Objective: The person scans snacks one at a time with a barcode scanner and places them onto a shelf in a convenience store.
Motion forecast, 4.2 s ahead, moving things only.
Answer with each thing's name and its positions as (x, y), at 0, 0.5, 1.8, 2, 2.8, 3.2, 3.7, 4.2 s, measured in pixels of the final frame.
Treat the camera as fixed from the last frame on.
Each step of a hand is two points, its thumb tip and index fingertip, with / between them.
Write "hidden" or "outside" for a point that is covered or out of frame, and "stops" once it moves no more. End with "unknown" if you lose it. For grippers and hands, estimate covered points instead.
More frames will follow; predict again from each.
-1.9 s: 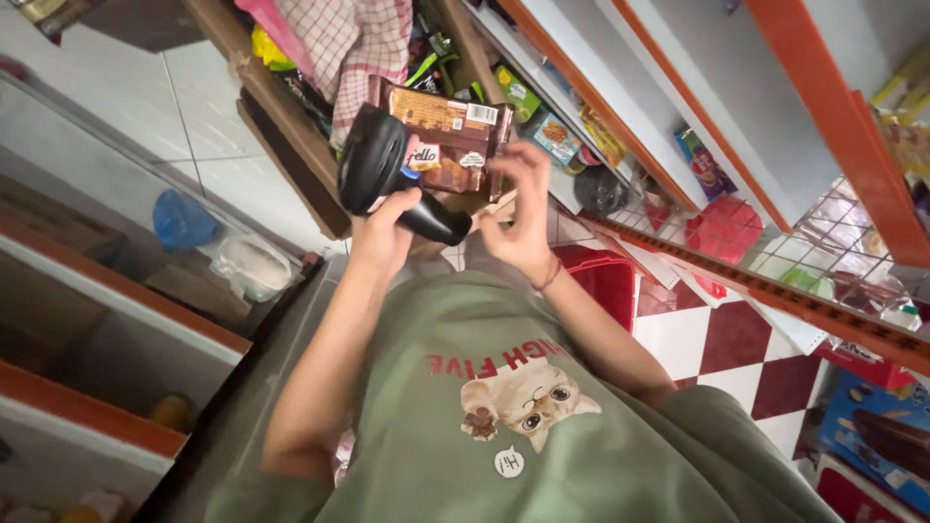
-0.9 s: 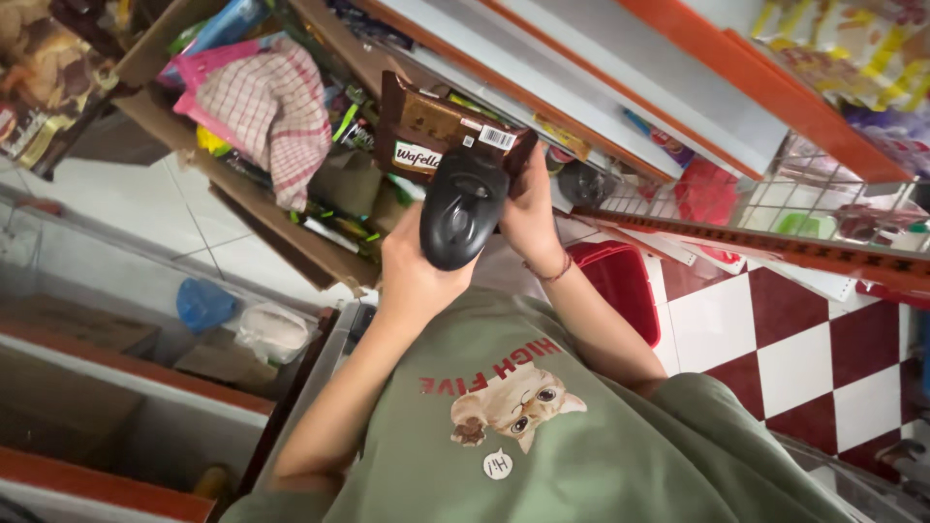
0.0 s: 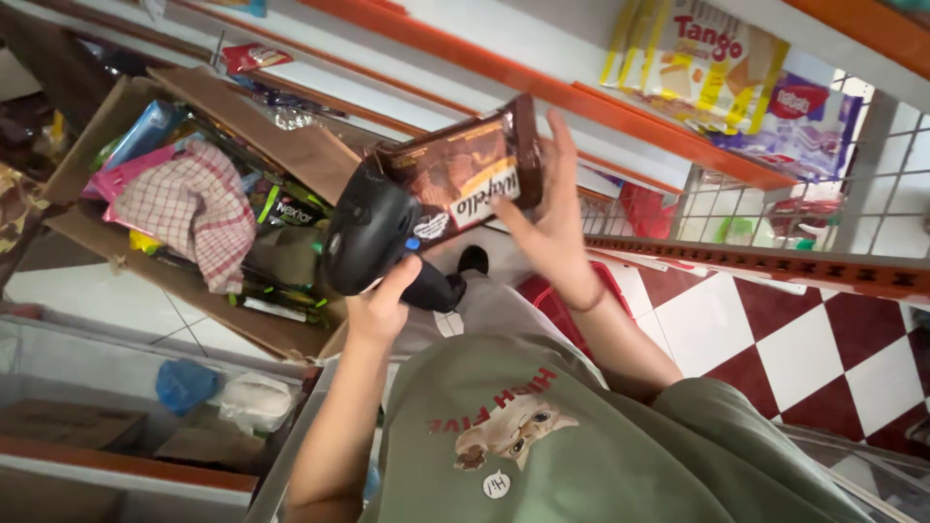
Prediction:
black barcode scanner: (375, 237) (580, 256) outside outside outside outside outside (419, 208)
brown Wafello wafer pack: (462, 174) (652, 171) outside outside outside outside outside hidden
left hand: (415, 266)/(399, 224) (583, 292)/(609, 230) outside outside outside outside outside (449, 238)/(414, 181)
right hand: (502, 200)/(540, 129) (660, 192)/(682, 116) outside outside outside outside outside (555, 138)/(565, 101)

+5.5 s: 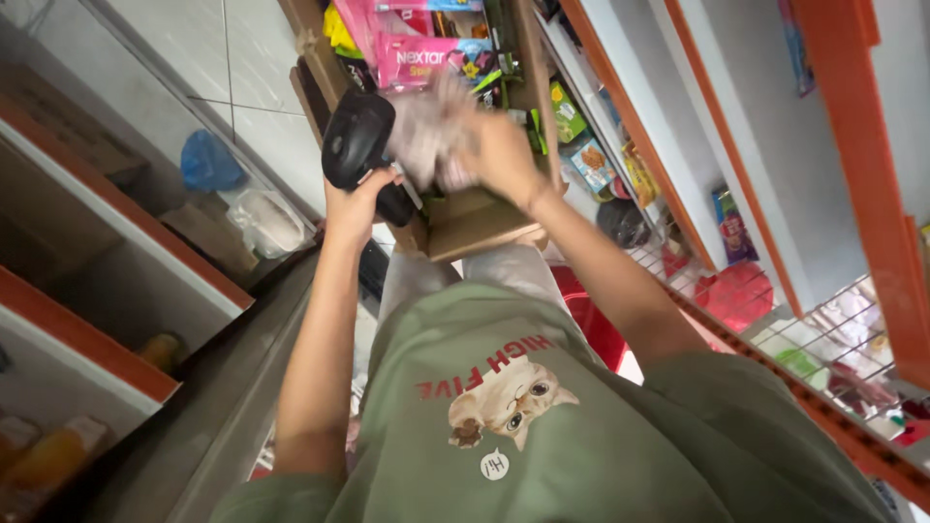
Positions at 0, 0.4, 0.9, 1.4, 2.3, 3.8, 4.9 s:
black barcode scanner: (360, 144) (409, 185) (383, 184) (382, 156) (334, 181) (695, 299) outside
red and white checked cloth: (432, 134) (453, 212) (467, 211) stops
pink Nabati wafer pack: hidden hidden (410, 68) (412, 75) (413, 110) (763, 212) outside
pink and blue Nextar Star pack: (434, 61) (434, 61) (424, 121) (541, 124) stops
left hand: (393, 172)/(380, 153) (427, 212)/(421, 200) (412, 210)/(401, 195) (412, 179)/(402, 165) (360, 205)/(361, 153) (680, 344)/(727, 226) outside
right hand: (458, 154)/(451, 127) (454, 181)/(446, 164) (438, 143)/(406, 107) (392, 99)/(446, 39) (420, 166)/(390, 84) (740, 269)/(703, 237) outside

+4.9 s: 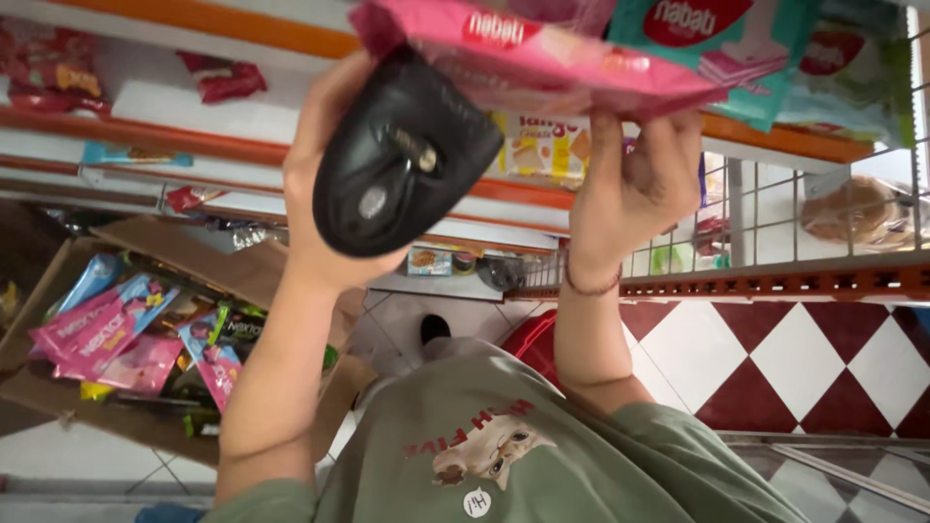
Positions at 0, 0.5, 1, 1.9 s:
black barcode scanner: (401, 153) (427, 66) (413, 68) (152, 415)
pink Nabati wafer pack: (538, 51) outside (532, 5) hidden
pink and blue Nextar Star pack: (214, 363) (214, 363) (214, 363) (185, 387)
left hand: (434, 187)/(398, 107) (434, 123)/(433, 47) (435, 127)/(388, 29) (183, 404)/(158, 411)
right hand: (603, 113)/(626, 89) (588, 54)/(657, 23) (562, 71)/(585, 28) (169, 378)/(147, 360)

